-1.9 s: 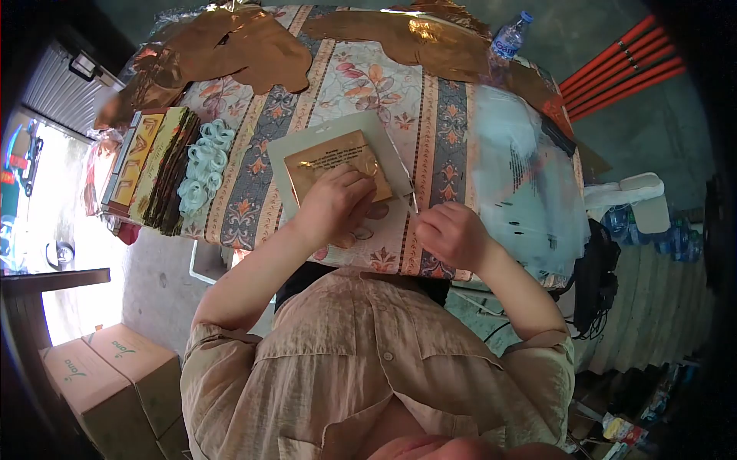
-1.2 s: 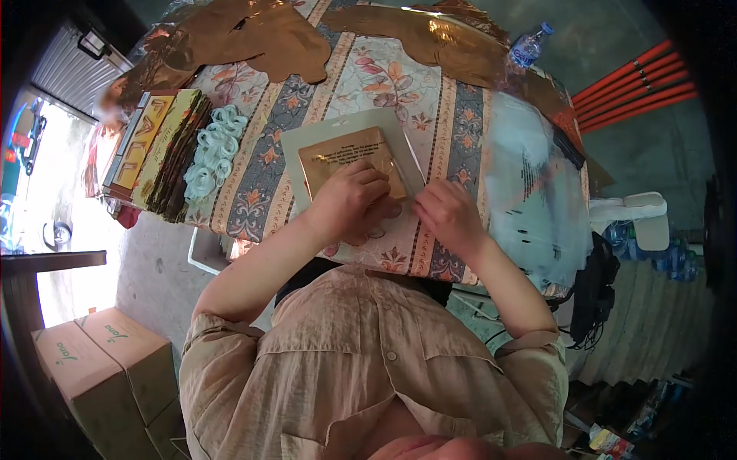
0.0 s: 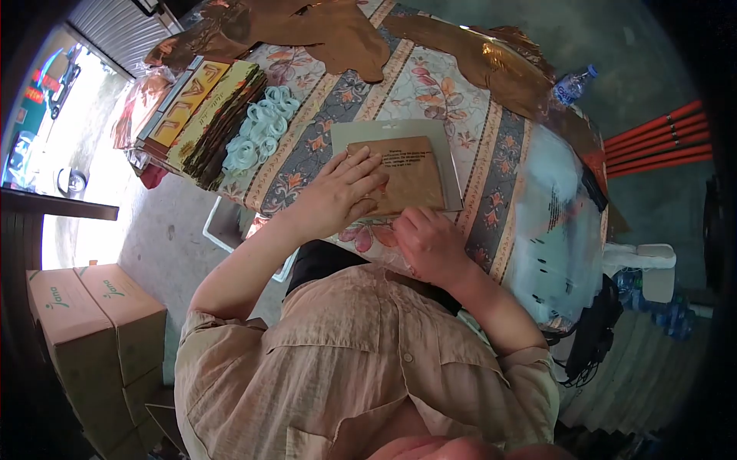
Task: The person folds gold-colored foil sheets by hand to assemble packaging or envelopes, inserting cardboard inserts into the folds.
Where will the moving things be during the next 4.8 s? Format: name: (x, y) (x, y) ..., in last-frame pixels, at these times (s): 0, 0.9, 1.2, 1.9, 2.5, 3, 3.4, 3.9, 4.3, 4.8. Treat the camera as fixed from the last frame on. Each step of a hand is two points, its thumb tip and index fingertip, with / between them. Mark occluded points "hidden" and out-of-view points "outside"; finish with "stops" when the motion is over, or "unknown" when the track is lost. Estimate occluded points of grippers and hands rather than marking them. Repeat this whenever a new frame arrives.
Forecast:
clear packet with folded gold foil and card insert: (394, 172) (399, 172) (404, 184) (402, 187) (399, 186) (395, 186) (393, 184) (373, 189) (410, 143) (414, 141)
left hand: (372, 203)/(383, 175) (371, 204)/(384, 178) (367, 214)/(381, 191) (364, 247)/(368, 237) (361, 234)/(364, 226) (363, 226)/(363, 218) (338, 216)/(326, 198) (331, 245)/(308, 200) (346, 182)/(345, 161) (356, 166)/(359, 155)
right hand: (401, 239)/(405, 234) (553, 295)/(552, 295) (493, 293)/(502, 299) (462, 252)/(457, 234) (461, 237)/(464, 227) (450, 220)/(458, 218) (453, 210)/(456, 197) (448, 200)/(452, 190) (461, 195)/(465, 182) (461, 192)/(461, 184)

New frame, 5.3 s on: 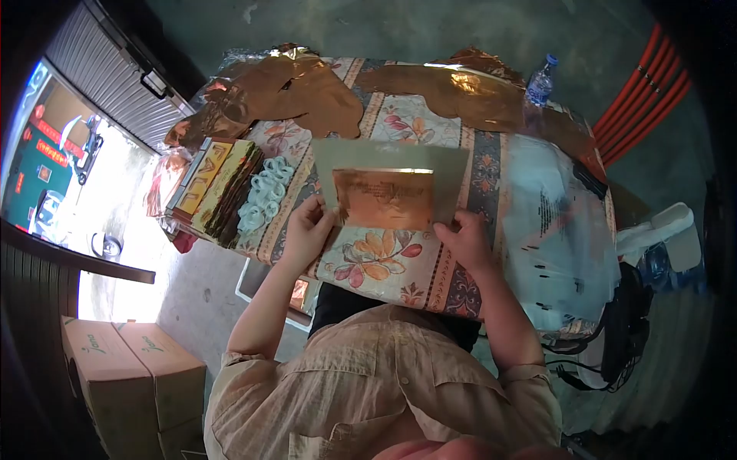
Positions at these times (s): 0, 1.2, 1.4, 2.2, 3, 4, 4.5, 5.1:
clear packet with folded gold foil and card insert: (386, 190) (240, 312) (255, 320) (286, 291) stops
left hand: (334, 213)/(337, 206) (220, 324)/(230, 312) (246, 336)/(250, 332) (287, 304)/(291, 302) (332, 148)/(325, 132) (332, 146)/(322, 123) (330, 148)/(320, 118) (342, 150)/(332, 129)
right hand: (440, 226)/(442, 222) (444, 212)/(437, 206) (445, 209)/(441, 204) (418, 223)/(414, 216) (344, 134)/(346, 130) (329, 132)/(334, 134) (334, 108)/(343, 110) (341, 53)/(338, 55)

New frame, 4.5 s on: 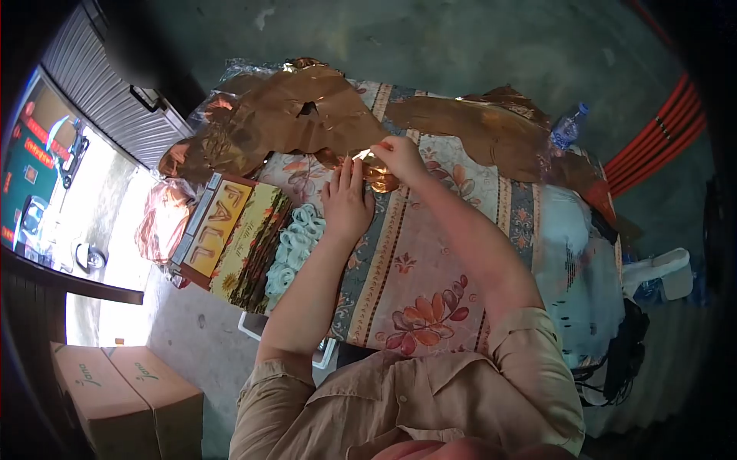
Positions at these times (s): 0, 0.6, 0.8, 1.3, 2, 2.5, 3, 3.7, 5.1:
gold foil letter A balloon: (299, 113) (284, 105) (281, 102) (269, 112) (339, 140) (438, 248) (438, 273) (425, 275) (431, 258)
left hand: (366, 195)/(355, 160) (379, 199)/(367, 172) unknown
right hand: (371, 148)/(378, 150) (391, 87)/(385, 88) (361, 65)/(358, 62) (337, 45)/(330, 39) (490, 173)/(484, 162) (515, 343)/(513, 328) (510, 370)/(506, 339) (462, 276)/(460, 254) (416, 130)/(422, 129)

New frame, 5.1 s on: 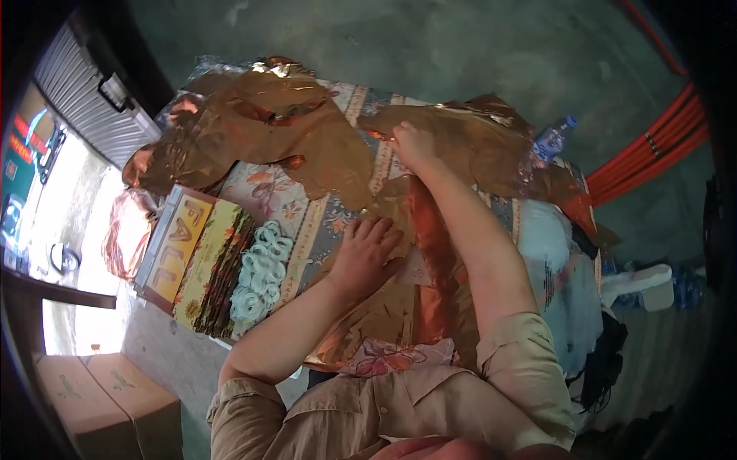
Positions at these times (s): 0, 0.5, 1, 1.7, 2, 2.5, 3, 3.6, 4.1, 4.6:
gold foil letter A balloon: (403, 282) (412, 288) (414, 283) (416, 291) (418, 290) (421, 295) (382, 295) (388, 272) (388, 272) (346, 308)
gold foil letter F balloon: (466, 140) (464, 147) (450, 140) (542, 96) (559, 101) (483, 194) (458, 268) (457, 232) (446, 255) (417, 271)
gold foil letter L balloon: hidden hidden hidden (468, 146) (468, 146) (468, 146) (468, 146) (485, 146) (481, 148) (483, 156)
left hand: (397, 261)/(401, 235) (397, 261)/(407, 234) (398, 263)/(402, 236) (396, 262)/(402, 237) (397, 261)/(402, 236) (400, 266)/(403, 238) (397, 270)/(402, 235) (442, 165)/(444, 151) (438, 162)/(437, 143) (358, 283)/(365, 255)
right hand: (391, 139)/(397, 137) (384, 143)/(395, 137) (445, 79)/(443, 84) (619, 62)/(616, 60) (625, 82)/(624, 76) (498, 238)/(494, 224) (450, 336)/(437, 330) (445, 283)/(437, 264) (438, 323)/(423, 302) (418, 323)/(401, 309)

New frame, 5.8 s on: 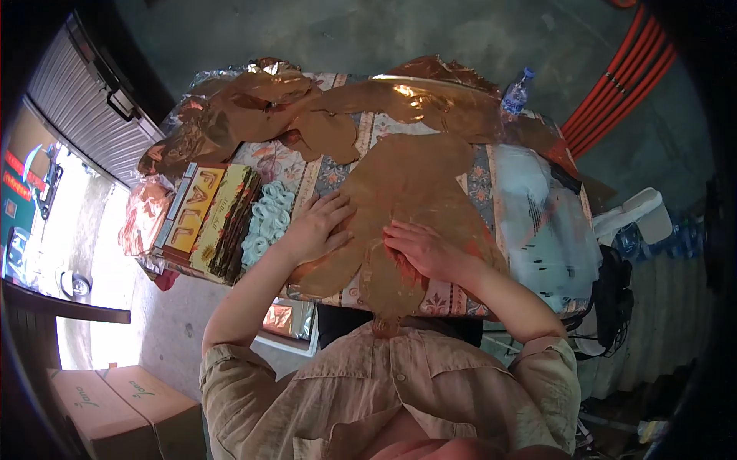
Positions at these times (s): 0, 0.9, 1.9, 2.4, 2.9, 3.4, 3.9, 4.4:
gold foil letter A balloon: (343, 251) (373, 230) stops
gold foil letter L balloon: (443, 106) (443, 106) (443, 106) (464, 113) stops
left hand: (347, 234)/(352, 206) (343, 234)/(349, 203) (388, 206)/(391, 195) (387, 205)/(392, 192) stops
right hand: (402, 253)/(388, 241) (404, 258)/(390, 241) (407, 256)/(393, 238) (479, 144)/(478, 143) (479, 126)/(485, 127) (477, 118)/(480, 111) (457, 135)/(462, 132) (457, 134)/(461, 133)

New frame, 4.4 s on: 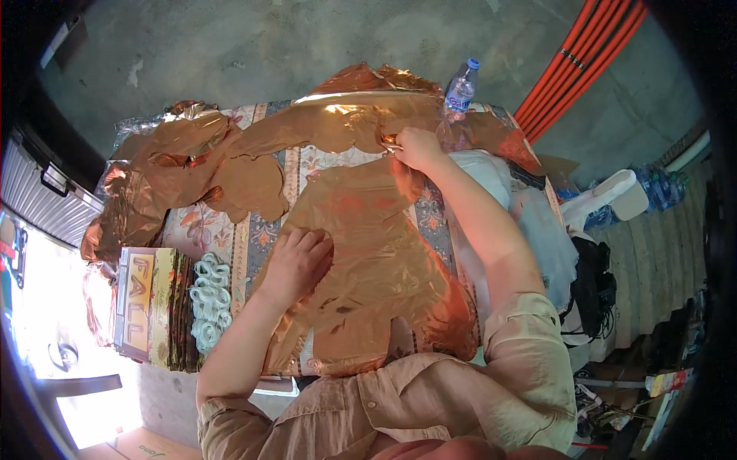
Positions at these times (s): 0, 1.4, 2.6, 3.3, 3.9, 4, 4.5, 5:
gold foil letter L balloon: (401, 124) (398, 125) (562, 96) (524, 116) (529, 73) (499, 78) (374, 254) (367, 280)
left hand: (326, 262)/(330, 239) (326, 261)/(329, 240) (326, 259)/(330, 241) (325, 260)/(330, 242) (327, 260)/(331, 243) (326, 260)/(330, 243) (325, 264)/(327, 247) (315, 249)/(319, 222)
right hand: (397, 151)/(402, 149) (405, 155)/(411, 130) (614, 67)/(612, 64) (541, 110)/(537, 112) (575, 58)/(565, 53) (565, 52)/(553, 43) (412, 316)/(387, 307) (396, 346)/(372, 344)

